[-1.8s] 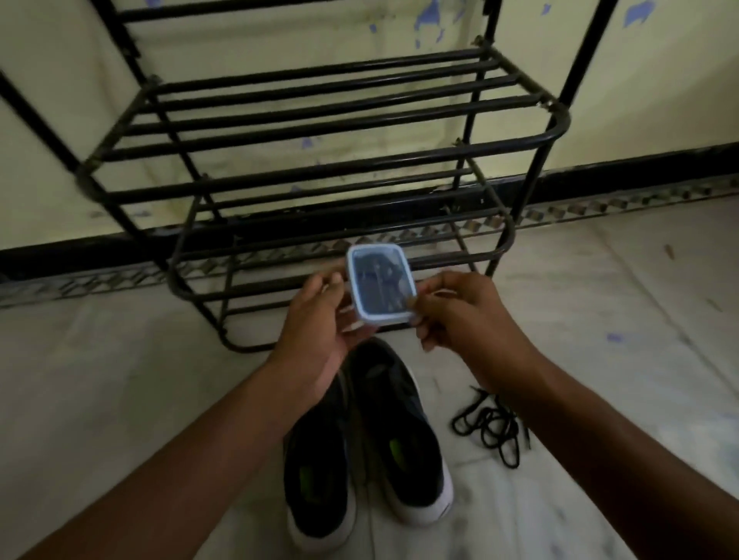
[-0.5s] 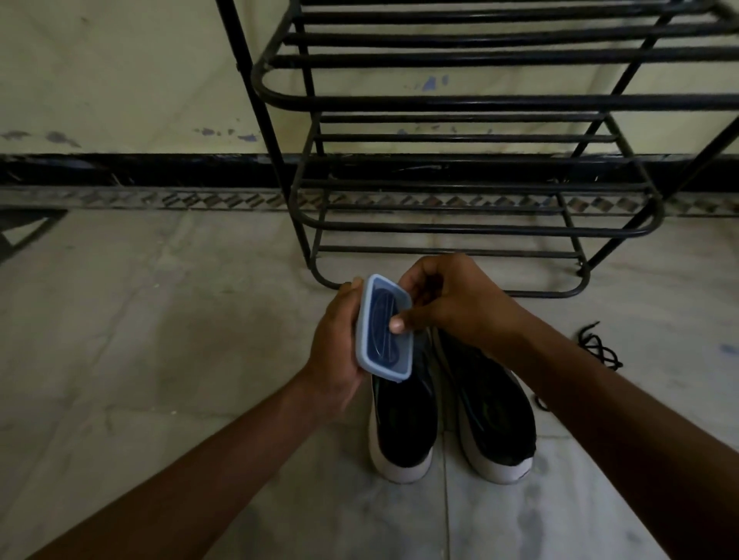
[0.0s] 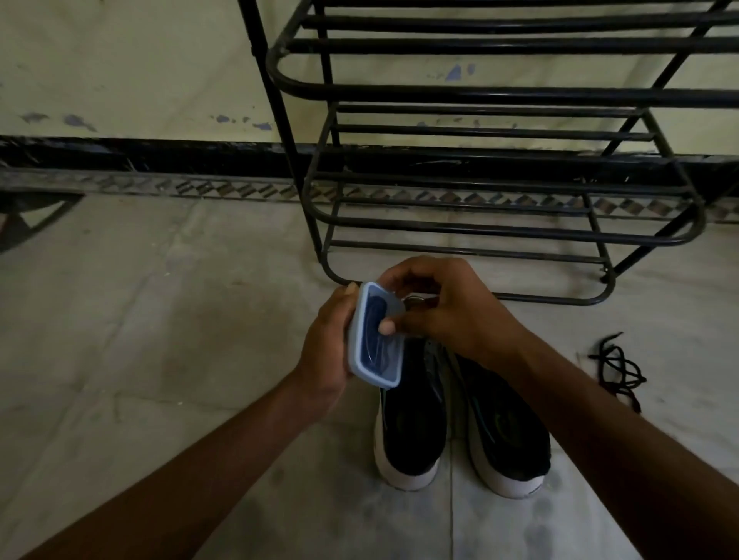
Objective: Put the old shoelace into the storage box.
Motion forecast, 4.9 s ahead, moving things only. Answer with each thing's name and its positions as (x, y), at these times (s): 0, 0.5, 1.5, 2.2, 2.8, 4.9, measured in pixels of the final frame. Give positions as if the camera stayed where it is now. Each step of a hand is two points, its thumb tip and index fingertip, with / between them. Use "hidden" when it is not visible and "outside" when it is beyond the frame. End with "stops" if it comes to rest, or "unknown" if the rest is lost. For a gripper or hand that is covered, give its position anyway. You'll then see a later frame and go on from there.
small white plastic box: (367, 335) (374, 350) (247, 345) (263, 356) (293, 353) hidden
translucent blue lid: (378, 335) (385, 349) (304, 364) (311, 427) (311, 427) (309, 354)
black shoelace: hidden hidden (248, 335) (265, 351) (304, 352) (354, 320)
black shoelace: hidden hidden (244, 342) (261, 361) (295, 355) (349, 337)
left hand: (353, 290)/(381, 297) (362, 306)/(379, 307) (222, 332)/(249, 320) (239, 332)/(272, 331) (283, 330)/(308, 332) unknown
right hand: (382, 330)/(382, 288) (375, 337)/(372, 300) (320, 359)/(309, 349) (292, 372)/(291, 356) (300, 360)/(296, 345) (325, 386)/(312, 364)

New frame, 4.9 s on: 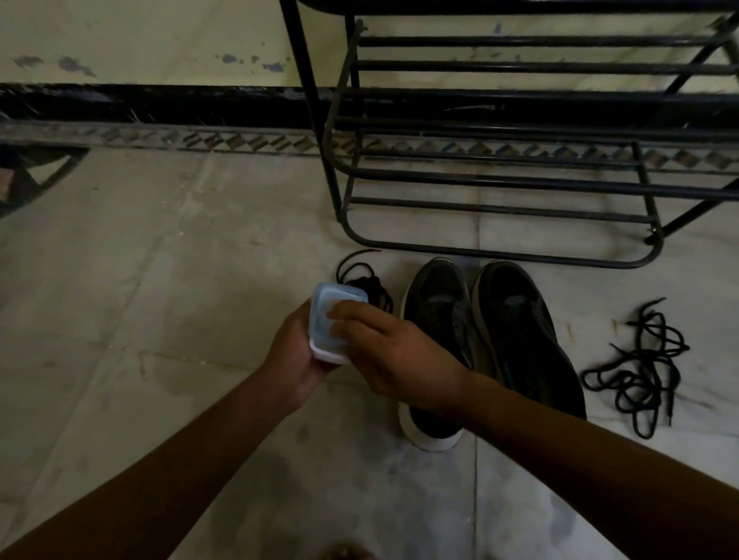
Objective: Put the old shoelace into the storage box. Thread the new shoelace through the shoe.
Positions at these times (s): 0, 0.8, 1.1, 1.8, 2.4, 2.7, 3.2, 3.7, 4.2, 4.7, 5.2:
small white plastic box: hidden (344, 302) (358, 295) (403, 302) (511, 223) (603, 155) (637, 116) (650, 112) (656, 103) stops
translucent blue lid: (338, 319) (351, 295) (366, 288) (410, 297) (522, 215) (620, 139) (648, 101) (660, 97) (661, 88) stops
black shoelace: (365, 281) (365, 281) (365, 281) (365, 281) (365, 281) (365, 281) (365, 281) (365, 281) (365, 281) (362, 290) (330, 297)
black shoelace: (372, 294) (372, 294) (372, 294) (372, 294) (372, 294) (372, 294) (372, 294) (372, 294) (372, 294) (363, 298) (334, 300)
right hand: (352, 351)/(338, 328) (364, 336)/(352, 310) (393, 275)/(400, 270) (431, 245)/(417, 279) (573, 192)/(581, 183) (685, 151)/(687, 106) (691, 113)/(711, 74) (723, 118)/outside (511, 264)/(505, 243) (384, 301)/(383, 280) (372, 306)/(340, 298)

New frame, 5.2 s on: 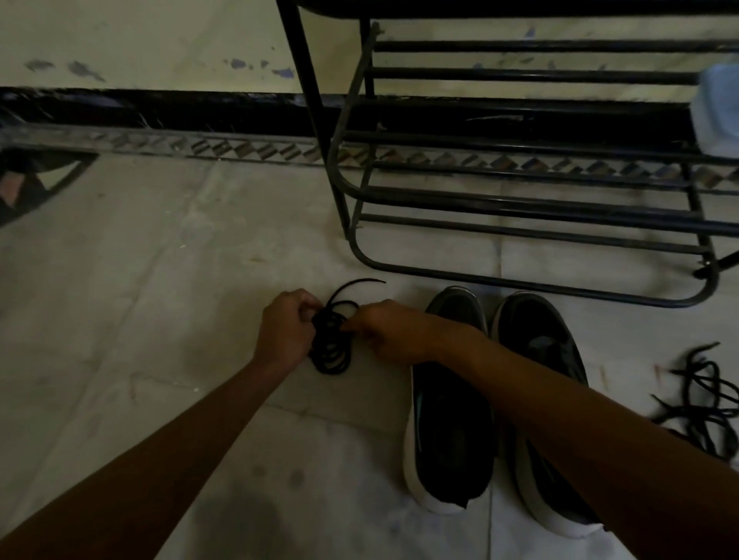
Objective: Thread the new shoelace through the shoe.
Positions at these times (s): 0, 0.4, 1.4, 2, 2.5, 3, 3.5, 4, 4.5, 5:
black shoelace: (333, 327) (340, 324) (303, 305) (310, 295) (313, 291) (323, 311) (355, 280) (352, 281) (373, 282) (337, 292)
black shoelace: (330, 350) (281, 386) stops
left hand: (301, 320)/(315, 309) (328, 303)/(330, 300) (292, 297)/(295, 297) (280, 305)/(286, 302) (286, 310)/(288, 317) (303, 302)/(310, 307) (276, 304)/(290, 306) (291, 296)/(302, 309) (275, 294)/(290, 305) (298, 286)/(305, 291)
right hand: (379, 338)/(344, 326) (374, 302)/(362, 286) (374, 284)/(378, 247) (390, 272)/(396, 256) (350, 262)/(356, 265) (330, 317)/(321, 294) (393, 275)/(397, 258) (366, 278)/(364, 275) (399, 282)/(410, 250) (360, 296)/(363, 301)

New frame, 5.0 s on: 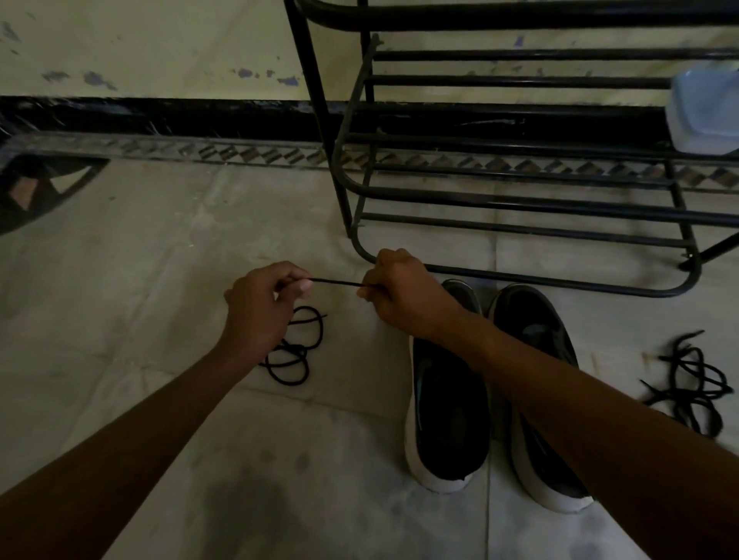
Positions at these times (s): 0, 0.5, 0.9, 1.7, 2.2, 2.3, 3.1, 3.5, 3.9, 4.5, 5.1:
black shoelace: (341, 283) (338, 303) (355, 306) (350, 299) (354, 318) (350, 302) (358, 301) (384, 310) (362, 359) (373, 354) (379, 349)
left hand: (304, 278)/(311, 283) (301, 249)/(300, 254) (329, 279)/(324, 290) (333, 289)/(327, 306) (349, 285)/(353, 301) (332, 282)/(329, 300) (334, 285)/(330, 300) (360, 315)/(356, 320) (370, 301)/(375, 303) (376, 306)/(378, 283) (370, 304)/(374, 293)
right hand: (362, 288)/(365, 292) (351, 316)/(359, 323) (363, 296)/(367, 300) (378, 284)/(392, 283) (369, 285)/(376, 280) (383, 277)/(388, 267) (428, 251)/(416, 260) (426, 275)/(411, 261) (425, 300)/(412, 315) (407, 297)/(435, 333) (413, 314)/(443, 339)

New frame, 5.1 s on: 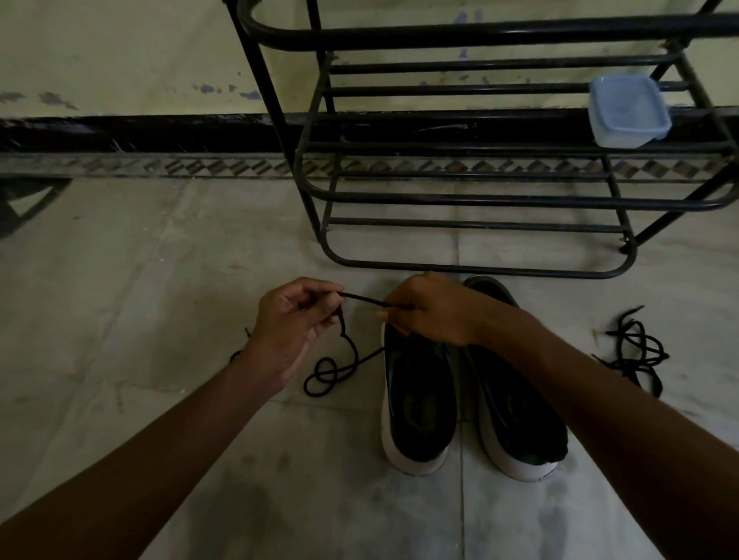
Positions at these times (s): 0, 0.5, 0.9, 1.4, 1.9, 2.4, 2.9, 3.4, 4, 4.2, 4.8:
black shoelace: (348, 342) (349, 286) (339, 295) (335, 319) (342, 262) (321, 318) (325, 255) (299, 314) (317, 282) (326, 298) (327, 303)
left hand: (337, 300)/(340, 290) (325, 254)/(330, 246) (321, 247)/(326, 242) (334, 290)/(349, 290) (322, 264)/(332, 272) (308, 258)/(321, 265) (304, 243)/(326, 258) (286, 239)/(302, 245) (292, 272)/(310, 264) (301, 289)/(309, 277) (338, 282)/(339, 266)
right hand: (377, 307)/(407, 329) (347, 303)/(346, 306) (344, 305)/(343, 328) (357, 315)/(363, 332) (384, 251)/(380, 274) (347, 322)/(357, 338) (368, 276)/(358, 288) (339, 358)/(345, 371) (391, 297)/(399, 310) (406, 294)/(416, 301) (321, 348)/(308, 299)

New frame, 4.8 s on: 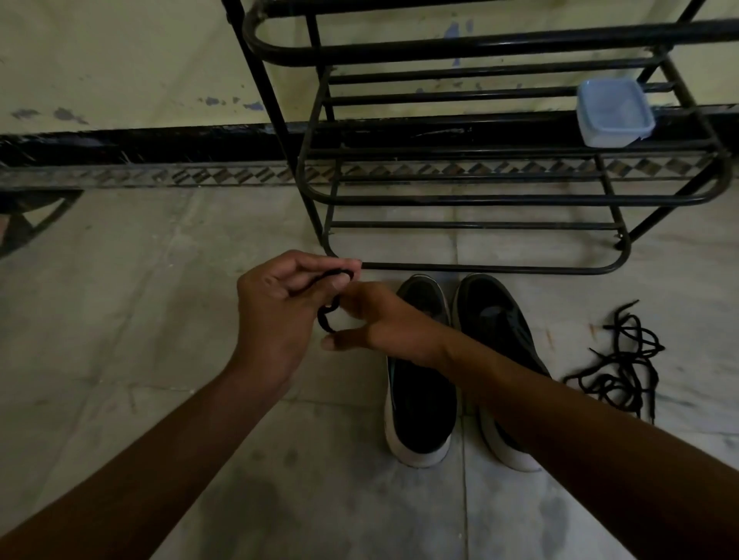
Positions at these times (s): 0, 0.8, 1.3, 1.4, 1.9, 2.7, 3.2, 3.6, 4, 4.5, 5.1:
black shoelace: (330, 300) (332, 301) (336, 291) (320, 293) (337, 286) (342, 294) (337, 259) (382, 319) (480, 438) (487, 437) (487, 434)
left hand: (340, 280)/(340, 265) (300, 296)/(303, 288) (323, 254)/(329, 245) (325, 249)/(333, 239) (324, 280)/(318, 254) (329, 280)/(328, 273) (312, 271)/(334, 272) (353, 325)/(363, 344) (442, 422)/(466, 421) (424, 332)/(426, 319) (426, 331)/(429, 321)
right hand: (325, 344)/(312, 298) (393, 268)/(407, 292) (335, 312)/(324, 262) (318, 318)/(303, 295) (355, 284)/(348, 299) (340, 298)/(338, 298) (351, 259)/(341, 269) (416, 216)/(409, 226) (443, 281)/(441, 280) (456, 316)/(459, 317) (443, 313)/(442, 311)

